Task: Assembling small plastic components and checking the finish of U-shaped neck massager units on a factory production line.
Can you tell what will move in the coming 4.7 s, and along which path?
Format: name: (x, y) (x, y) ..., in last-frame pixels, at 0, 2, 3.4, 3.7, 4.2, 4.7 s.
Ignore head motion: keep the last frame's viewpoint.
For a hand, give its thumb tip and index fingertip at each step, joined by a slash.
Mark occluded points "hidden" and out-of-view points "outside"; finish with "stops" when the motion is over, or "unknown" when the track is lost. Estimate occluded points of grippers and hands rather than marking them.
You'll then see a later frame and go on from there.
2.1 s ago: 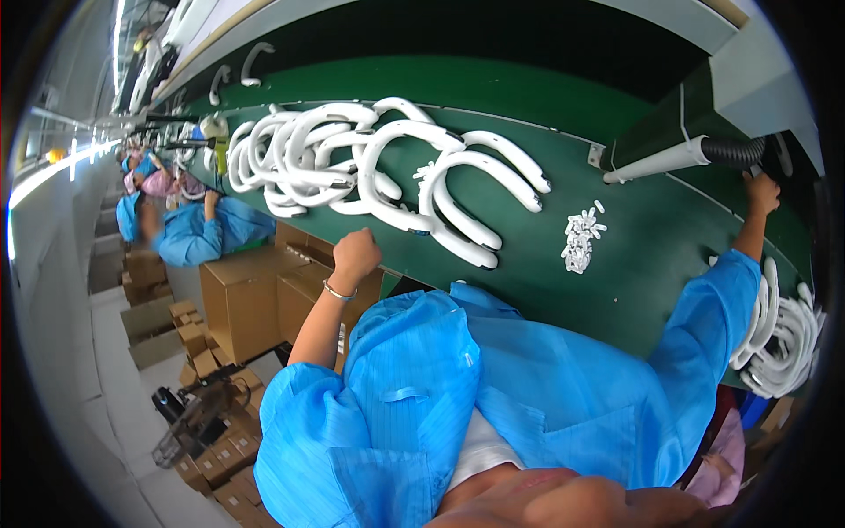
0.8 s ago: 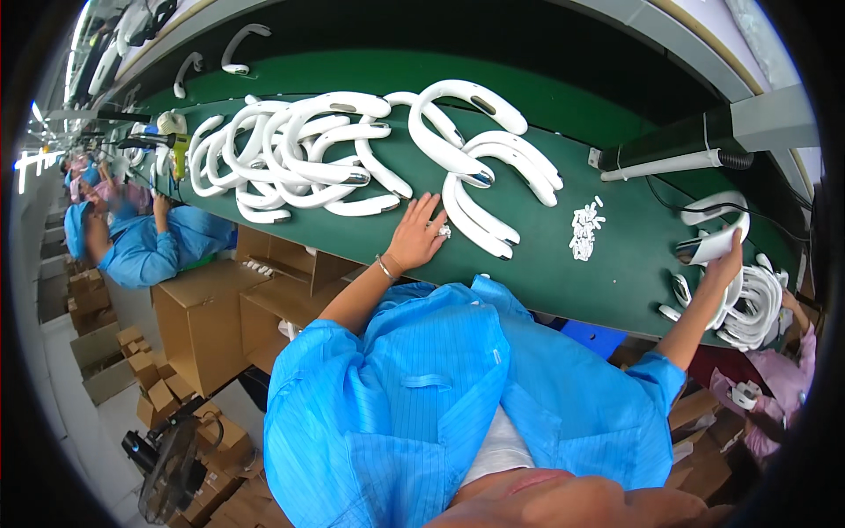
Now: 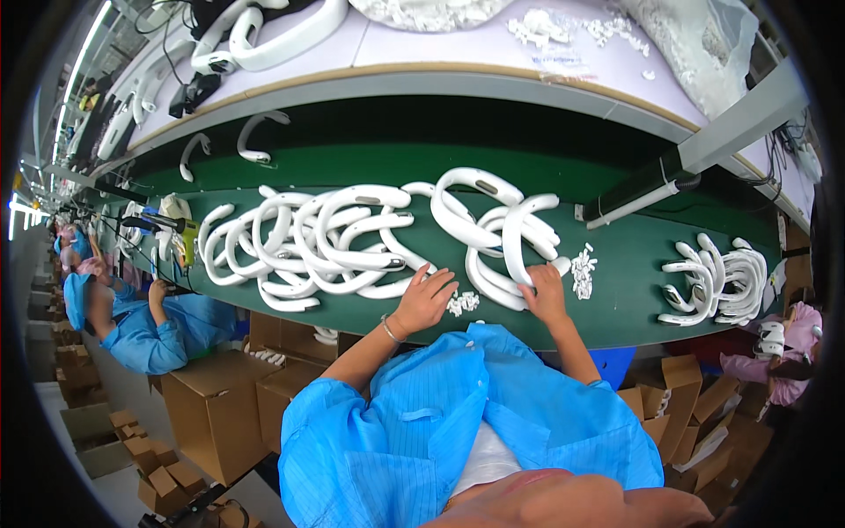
white U-shaped neck massager: (246, 132) (246, 132) (216, 164) (227, 163) (224, 164) (272, 160)
handful of small white plastic pieces: hidden (561, 36) (461, 296) (463, 301) (457, 300) (450, 296)
left hand: (445, 298)/(455, 284) (329, 169)/(332, 157) (230, 161)/(229, 167) (232, 157)/(229, 169) (233, 168)/(229, 178) (262, 195)/(264, 191)
right hand: (522, 288)/(528, 271) outside (459, 293)/(459, 287) (458, 295)/(459, 284) (456, 292)/(454, 280) (454, 296)/(450, 279)

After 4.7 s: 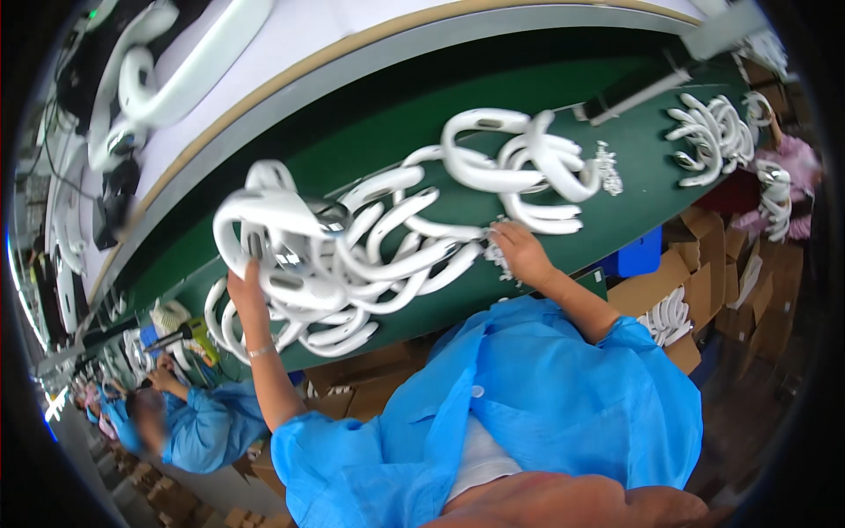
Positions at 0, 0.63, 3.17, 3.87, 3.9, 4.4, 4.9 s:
white U-shaped neck massager: (244, 218) (354, 211) (351, 282) (419, 329) (415, 334) (443, 361) (494, 378)
left hand: (252, 260)/(249, 253) (381, 254)/(360, 242) (387, 311)/(386, 302) (425, 336)/(427, 323) (425, 341)/(427, 329) (486, 367)/(471, 363) (506, 374)/(495, 361)

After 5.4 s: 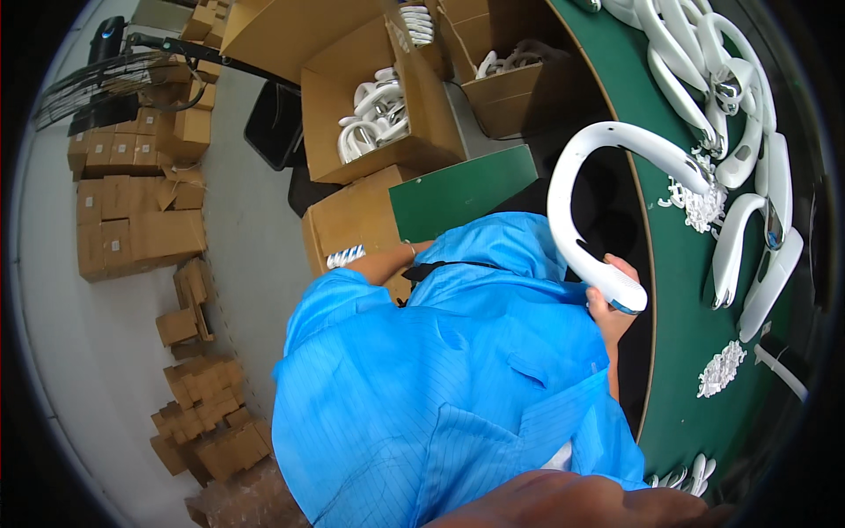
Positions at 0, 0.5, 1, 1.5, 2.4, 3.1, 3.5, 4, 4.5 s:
white U-shaped neck massager: (574, 152) (583, 145) (591, 137) (659, 138) (675, 230) (688, 253) (672, 266) (676, 272) (668, 275)
small white plastic insert: hidden hidden hidden (708, 234) (674, 235) (633, 247) (620, 249) (626, 259) (617, 277)
left hand: (443, 271)/(450, 261) (446, 175)/(451, 161) (599, 129)/(609, 125) (655, 143)/(664, 144) (663, 241)/(680, 230) (667, 244)/(673, 253) (658, 241)/(668, 252) (640, 254)/(669, 253) (624, 265)/(655, 259)
right hand: (585, 290)/(609, 259) (572, 280)/(600, 254) (649, 261)/(669, 240) (706, 236)/(712, 235) (673, 255)/(679, 251) (628, 267)/(635, 259) (621, 258)/(627, 259) (622, 269)/(629, 272) (579, 301)/(621, 295)

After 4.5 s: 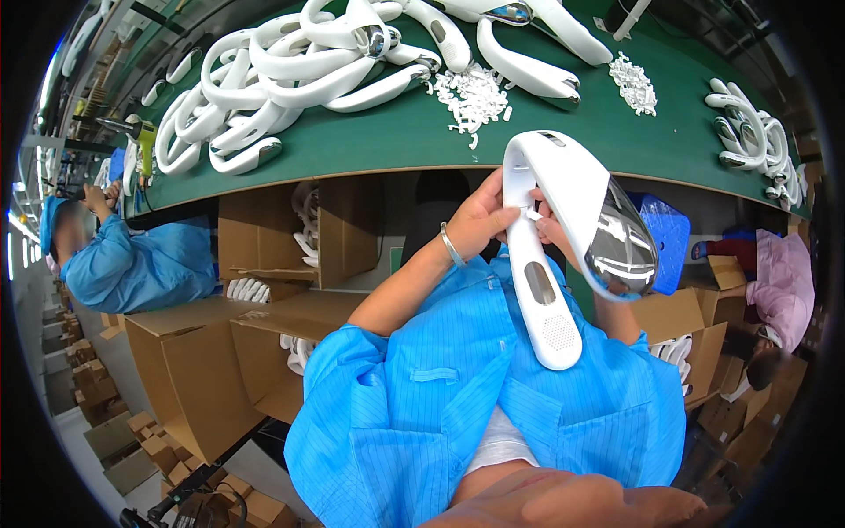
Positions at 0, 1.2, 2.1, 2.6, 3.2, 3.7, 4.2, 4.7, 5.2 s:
white U-shaped neck massager: (539, 158) (511, 144) (542, 183) (564, 131) (593, 134) (580, 140) (600, 164) (599, 130) (739, 110)
left hand: (521, 209)/(521, 169) (502, 194)/(498, 158) (513, 206)/(521, 175) (560, 164)/(557, 159) (583, 166)/(575, 134) (571, 162)/(566, 135) (579, 181)/(582, 155) (585, 116)/(588, 116) (545, 26)/(524, 14)
right hand: (544, 256)/(548, 209) (534, 195)/(526, 180) (528, 203)/(517, 191) (643, 114)/(639, 111) (585, 146)/(586, 140) (578, 166)/(580, 159) (600, 196)/(603, 161) (615, 179)/(579, 169) (726, 128)/(729, 131)

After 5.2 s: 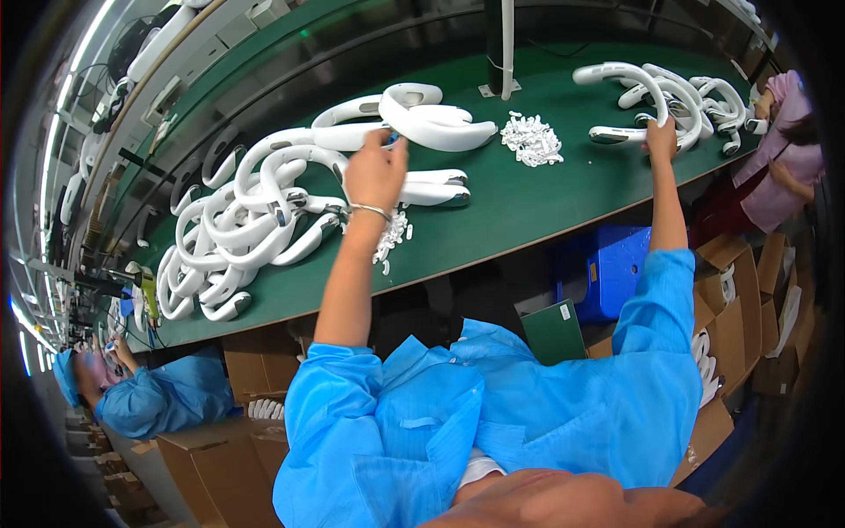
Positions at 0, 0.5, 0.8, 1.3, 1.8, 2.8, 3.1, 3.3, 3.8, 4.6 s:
white U-shaped neck massager: (422, 125) (417, 134) (385, 113) (428, 209) (434, 219) (459, 212) (473, 213) (477, 217) (469, 205) (483, 229)
small white plastic insert: hidden hidden hidden (441, 232) (441, 246) (450, 250) (459, 253) hidden hidden hidden
left hand: (404, 142)/(386, 136) (405, 110)/(387, 108) (390, 119)/(390, 116) (419, 192)/(436, 188) (436, 224)/(447, 217) (434, 233)/(449, 220) (446, 252)/(456, 226) (452, 259)/(457, 228) (454, 252)/(458, 230) (448, 260)/(461, 242)
right hand: (650, 117)/(656, 117) (554, 150)/(554, 141) (553, 155)/(555, 153) (456, 235)/(449, 232) (451, 243)/(450, 244) (459, 253)/(460, 251) (467, 256)/(468, 233) (478, 252)/(481, 227) (462, 261)/(468, 236) (461, 285)/(468, 271)

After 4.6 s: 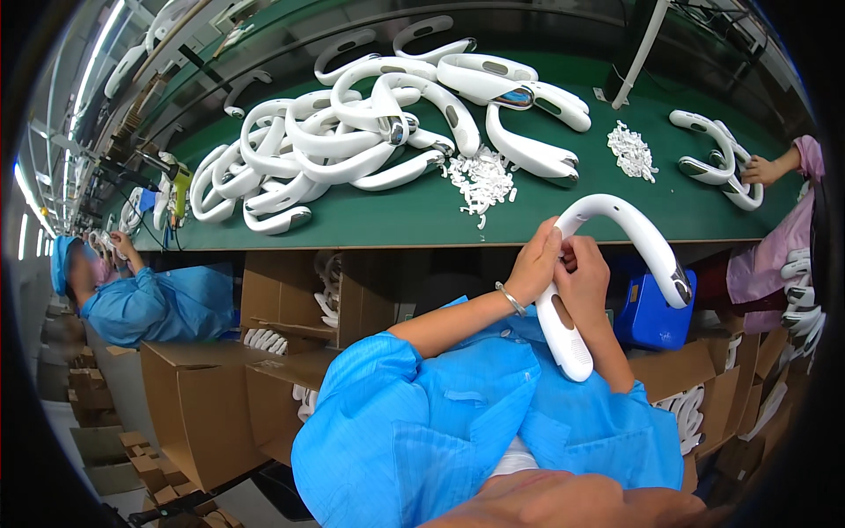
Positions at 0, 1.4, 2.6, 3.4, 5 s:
white U-shaped neck massager: (591, 211) (567, 242) (583, 254) (485, 226) (582, 213)
left hand: (551, 230)/(559, 218) (568, 259)/(569, 246) (575, 263)/(582, 243) (494, 254)/(501, 255) (548, 237)/(555, 228)
right hand: (554, 258)/(567, 245) (581, 249)/(579, 244) (585, 280)/(595, 258) (520, 200)/(517, 185) (562, 250)/(567, 239)

